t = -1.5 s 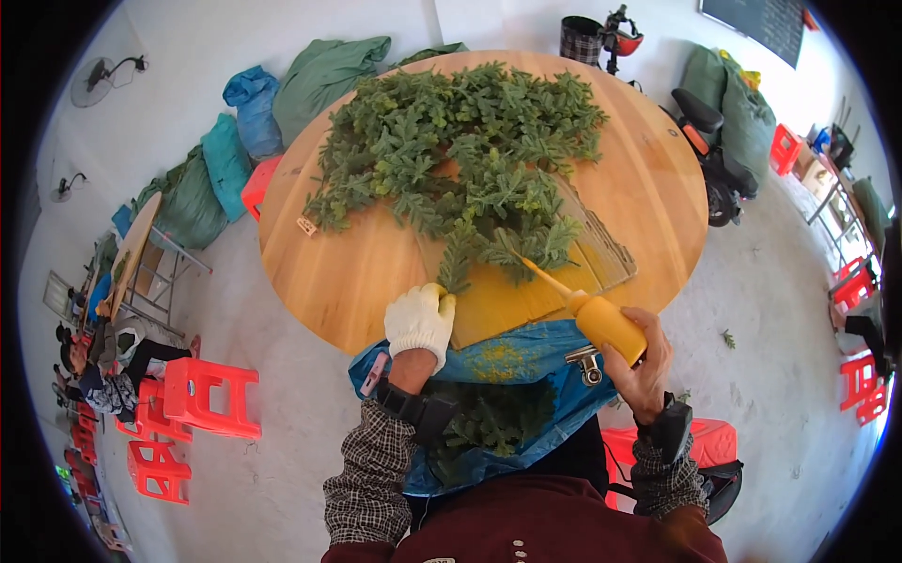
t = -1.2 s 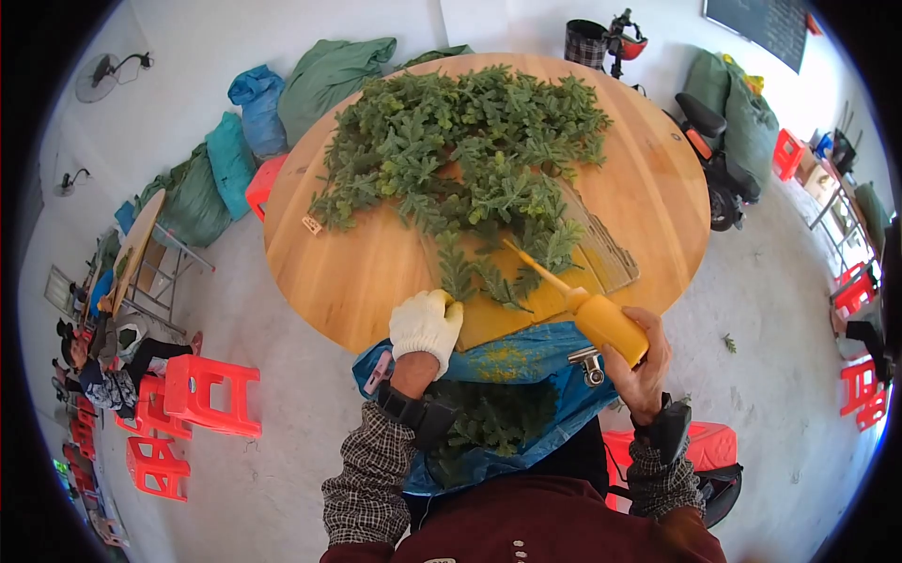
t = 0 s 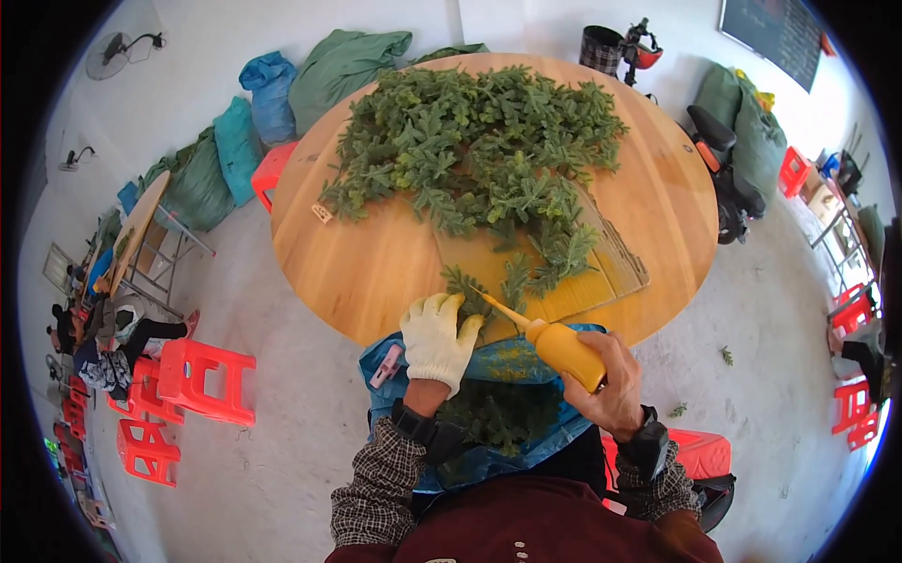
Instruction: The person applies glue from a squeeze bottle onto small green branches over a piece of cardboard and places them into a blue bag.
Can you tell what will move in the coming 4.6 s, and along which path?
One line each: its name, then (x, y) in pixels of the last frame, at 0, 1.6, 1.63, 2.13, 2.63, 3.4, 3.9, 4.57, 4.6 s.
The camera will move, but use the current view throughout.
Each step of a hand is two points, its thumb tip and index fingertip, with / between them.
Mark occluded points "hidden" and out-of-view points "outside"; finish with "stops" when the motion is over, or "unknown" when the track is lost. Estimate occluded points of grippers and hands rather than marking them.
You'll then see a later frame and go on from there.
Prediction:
yellow squeeze bottle: (567, 353) (554, 363) (554, 363) (563, 381) (553, 369) (568, 393) (567, 387) (602, 371) (603, 371)
small green branch: (465, 291) (470, 289) (470, 290) (471, 290) (472, 288) (471, 290) (472, 289) (468, 319) (470, 322)
left hand: (475, 320)/(458, 301) (476, 329)/(461, 300) (476, 329)/(461, 300) (478, 328)/(461, 300) (476, 327)/(460, 299) (477, 329)/(461, 299) (475, 331)/(461, 299) (458, 338)/(453, 329) (458, 346)/(453, 337)
right hand: (565, 374)/(580, 337) (555, 381)/(570, 349) (555, 383)/(571, 351) (563, 399)/(580, 364) (553, 387)/(569, 354) (569, 414)/(585, 383) (567, 408)/(584, 375) (601, 391)/(622, 361) (601, 389)/(622, 360)

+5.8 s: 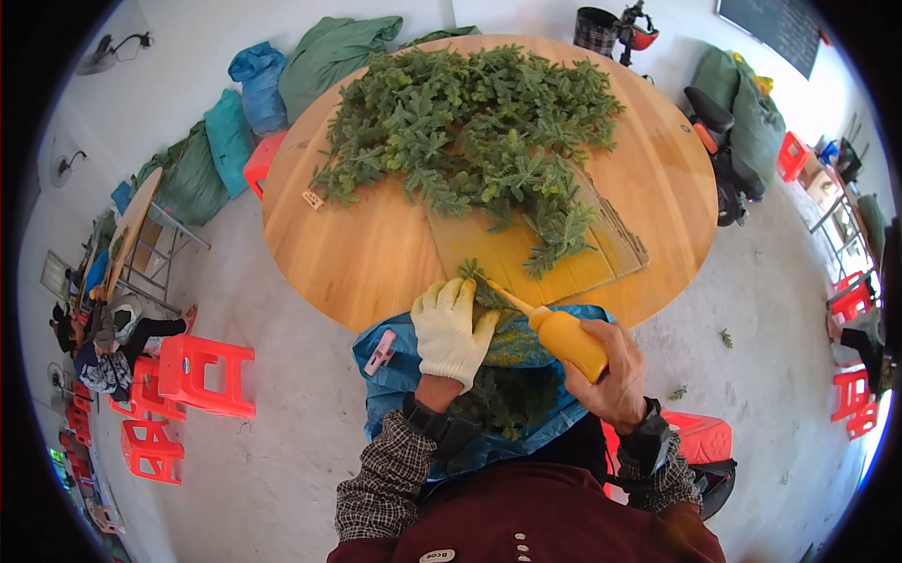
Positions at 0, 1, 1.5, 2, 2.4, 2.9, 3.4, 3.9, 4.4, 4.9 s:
yellow squeeze bottle: (568, 342) (582, 358) (588, 363) (593, 372) (571, 375) (583, 387) (612, 400) (599, 397) (602, 395) (616, 412)
right hand: (569, 362)/(587, 325) (584, 379)/(597, 340) (585, 383)/(603, 345) (589, 392)/(607, 354) (570, 396)/(588, 360) (586, 407)/(603, 372) (609, 416)/(629, 384) (599, 414)/(616, 384) (597, 414)/(620, 380) (616, 432)/(634, 397)

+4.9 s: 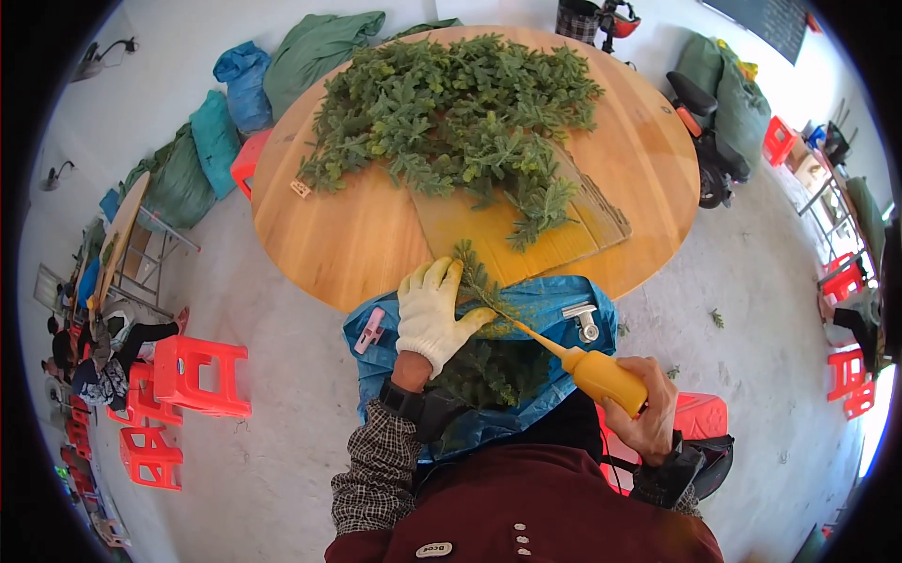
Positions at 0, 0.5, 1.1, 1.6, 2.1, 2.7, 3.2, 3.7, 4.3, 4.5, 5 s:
yellow squeeze bottle: (606, 380) (631, 370) (626, 353) (611, 326) (605, 336) (620, 325) (628, 319) (608, 274) (581, 315) (576, 312) (593, 311)
small green branch: (476, 276) (472, 350) hidden hidden hidden hidden hidden hidden hidden hidden hidden
small green branch: hidden hidden hidden hidden hidden hidden hidden (492, 221) (463, 254) (472, 256) (476, 252)
left hand: (483, 313)/(456, 267) (466, 378)/(460, 364) (504, 381)/(501, 375) (503, 405)/(505, 399) (506, 372)/(505, 365) (505, 368)/(500, 356) (514, 229)/(512, 206) (475, 263)/(469, 248) (482, 297)/(470, 292) (492, 302)/(478, 295) (488, 283)/(472, 260)
right hand: (608, 400)/(623, 364) (635, 388)/(648, 350) (625, 373)/(637, 335) (609, 350)/(623, 310) (609, 357)/(620, 319) (621, 343)/(634, 312) (629, 335)/(641, 309) (608, 288)/(620, 261) (580, 335)/(598, 296) (573, 334)/(591, 295) (587, 334)/(605, 295)

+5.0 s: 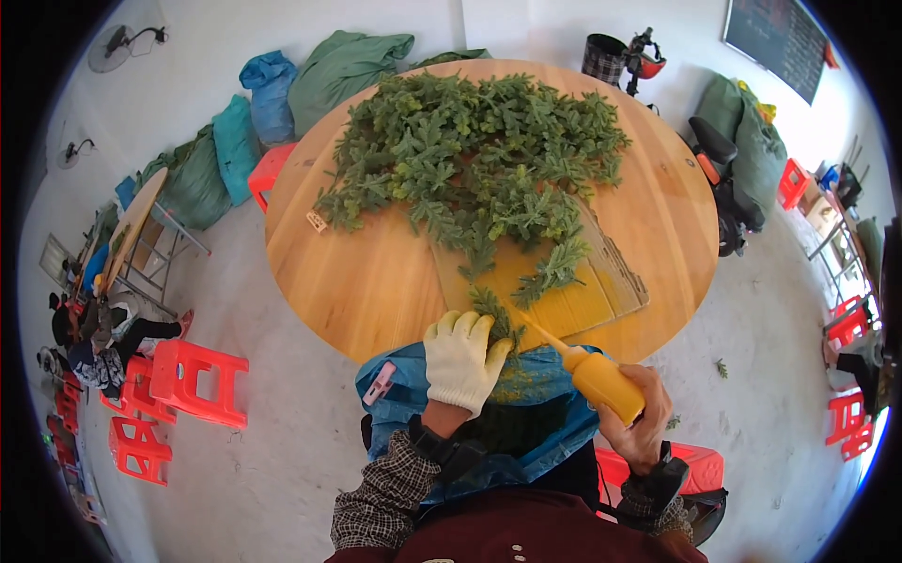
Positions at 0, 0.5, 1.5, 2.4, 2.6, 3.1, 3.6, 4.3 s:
yellow squeeze bottle: (605, 384) (567, 370) (586, 406) (606, 422) (630, 428) (627, 407) (628, 403) (577, 378)
small green branch: (493, 315) (492, 315) (498, 317) (499, 318) (500, 324) (492, 423) (492, 456) hidden
small green branch: (478, 256) (478, 256) (478, 256) (478, 256) (478, 256) (478, 256) (478, 256) (486, 313)
left hand: (503, 344)/(488, 320) (504, 343)/(488, 319) (506, 347)/(487, 317) (503, 353)/(487, 317) (500, 354)/(490, 328) (473, 423)/(472, 407) (477, 307)/(471, 285) (505, 371)/(491, 345)
right hand: (596, 405)/(618, 370) (566, 391)/(582, 356) (584, 424)/(604, 392) (609, 441)/(624, 409) (630, 443)/(645, 412) (628, 424)/(645, 395) (626, 418)/(644, 386) (574, 397)/(594, 362)

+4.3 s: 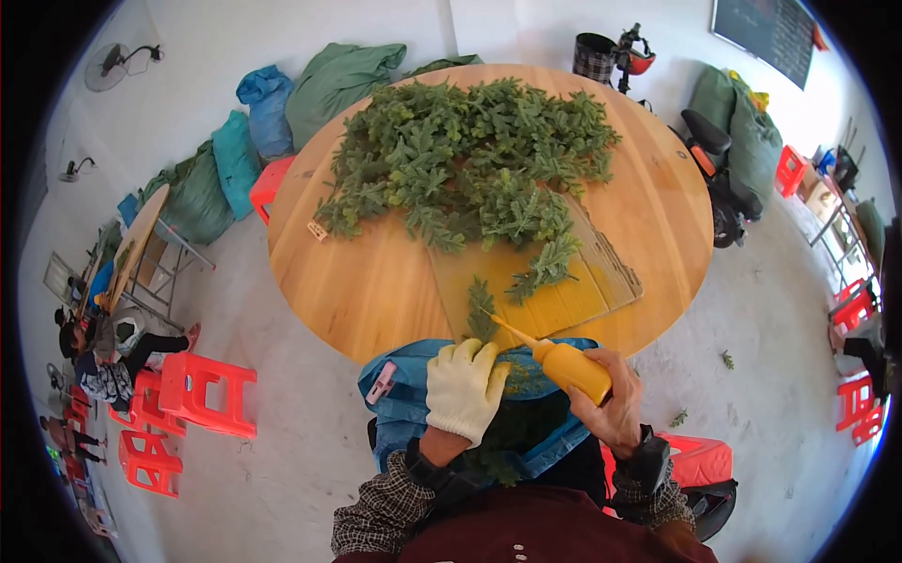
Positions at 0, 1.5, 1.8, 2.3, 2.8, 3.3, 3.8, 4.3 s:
yellow squeeze bottle: (574, 370) (566, 360) (578, 372) (566, 383) (573, 394) (572, 401) (581, 414) (593, 425)
left hand: (503, 366)/(488, 342) (502, 342)/(480, 312) unknown
right hand: (571, 389)/(589, 354) (569, 378)/(583, 343) (573, 388)/(591, 355) (566, 402)/(580, 369) (572, 412)/(588, 377) (571, 420)/(587, 385) (577, 430)/(596, 398) (593, 443)/(609, 410)

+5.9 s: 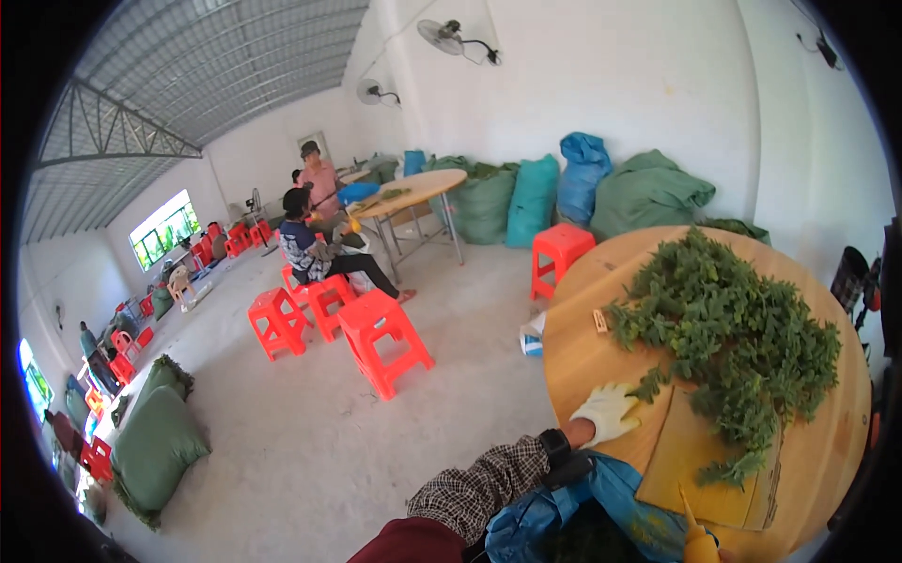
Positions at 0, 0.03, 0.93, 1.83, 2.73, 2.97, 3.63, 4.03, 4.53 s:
yellow squeeze bottle: (700, 546) (700, 543) (701, 539) (712, 541) (712, 549) (712, 550) outside outside outside
small green branch: (650, 384) (650, 384) (667, 444) (674, 487) (683, 480) (683, 479) (692, 462) (675, 477) (677, 472)
left hand: (632, 422)/(633, 402) (631, 424)/(632, 403) (646, 470)/(656, 458) (648, 488)/(654, 492) (632, 473)/(638, 481) (634, 465)/(638, 474) (654, 458)/(662, 453) (650, 469)/(656, 462) (645, 470)/(650, 461)
right hand: outside/(733, 556) outside/(732, 555) outside/(719, 557) outside/(731, 554) (701, 562)/(731, 541) outside/(730, 545) outside outside outside

